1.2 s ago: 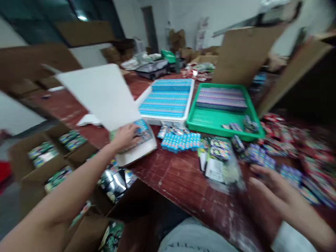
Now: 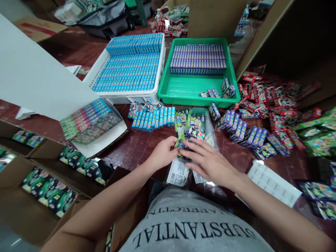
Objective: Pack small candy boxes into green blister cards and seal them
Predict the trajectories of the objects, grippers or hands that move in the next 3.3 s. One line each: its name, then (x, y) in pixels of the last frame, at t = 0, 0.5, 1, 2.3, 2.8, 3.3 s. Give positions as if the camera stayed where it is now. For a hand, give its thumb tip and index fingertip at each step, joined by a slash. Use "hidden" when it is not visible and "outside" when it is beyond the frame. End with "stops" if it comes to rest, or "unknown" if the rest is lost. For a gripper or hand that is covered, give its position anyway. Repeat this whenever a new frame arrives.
green blister card: (181, 164) (174, 171) (171, 168) (170, 176) (167, 180) (166, 181)
small purple candy boxes: (194, 134) (202, 139) stops
left hand: (182, 150)/(181, 147) (181, 163)/(182, 161) (174, 159)/(178, 153) (159, 154)/(163, 151) (160, 152)/(159, 153) (161, 154)/(161, 154)
right hand: (190, 166)/(181, 153) (187, 156)/(191, 157) (191, 150)/(188, 137) (180, 155)/(174, 149) (166, 151)/(170, 152) (170, 163)/(165, 159)

